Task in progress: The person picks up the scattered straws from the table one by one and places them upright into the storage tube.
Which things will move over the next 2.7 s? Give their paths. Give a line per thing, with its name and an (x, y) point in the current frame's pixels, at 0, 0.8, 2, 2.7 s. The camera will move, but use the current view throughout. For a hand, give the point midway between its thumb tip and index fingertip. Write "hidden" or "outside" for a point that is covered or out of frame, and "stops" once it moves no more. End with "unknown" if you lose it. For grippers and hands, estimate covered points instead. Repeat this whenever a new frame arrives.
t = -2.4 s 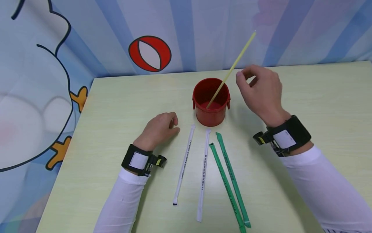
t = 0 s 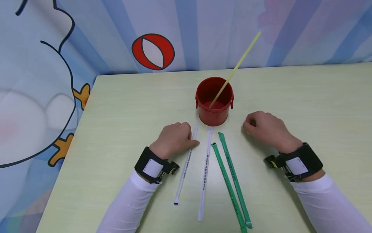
white paper-wrapped straw: (187, 164) (186, 164) (185, 143) (184, 116)
left hand: (192, 143) (188, 142) (182, 122) (178, 99)

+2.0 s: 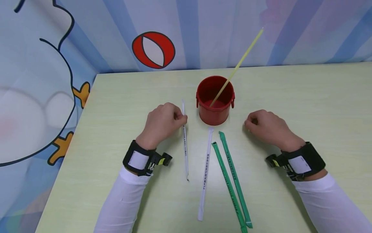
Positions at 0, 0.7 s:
white paper-wrapped straw: (185, 142) (185, 115)
left hand: (183, 121) (179, 98)

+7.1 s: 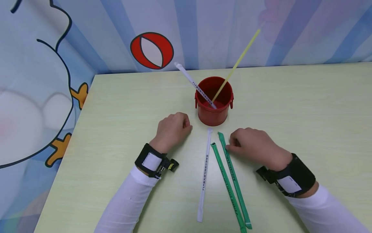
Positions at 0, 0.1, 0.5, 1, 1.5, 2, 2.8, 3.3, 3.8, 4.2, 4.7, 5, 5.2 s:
green paper-wrapped straw: (234, 179) (234, 179) (234, 181) (238, 181) (240, 176) (243, 168) (243, 152) (245, 136) (247, 122) (247, 107) (249, 83) (255, 66) (262, 54)
right hand: (229, 147) (228, 149) (226, 153) (227, 152) (231, 149) (235, 143) (236, 127) (241, 113) (244, 100) (248, 84) (251, 62) (259, 46) (268, 29)

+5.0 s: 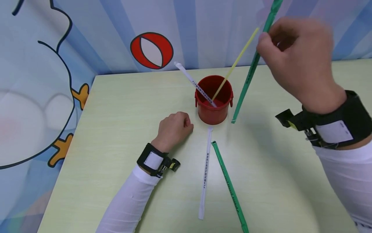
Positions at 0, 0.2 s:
green paper-wrapped straw: (254, 65) (260, 52)
right hand: (257, 44) (266, 28)

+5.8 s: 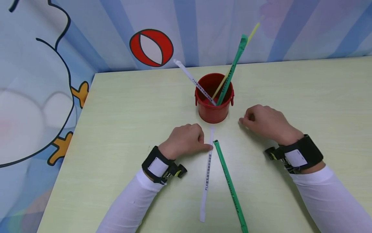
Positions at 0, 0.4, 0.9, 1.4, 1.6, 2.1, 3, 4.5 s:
white paper-wrapped straw: (208, 173) (206, 173) (197, 169) (192, 157) (191, 153) (188, 145) (184, 126) (184, 88)
left hand: (204, 146) (203, 147) (199, 145) (192, 136) (190, 132) (185, 124) (179, 107) (172, 73)

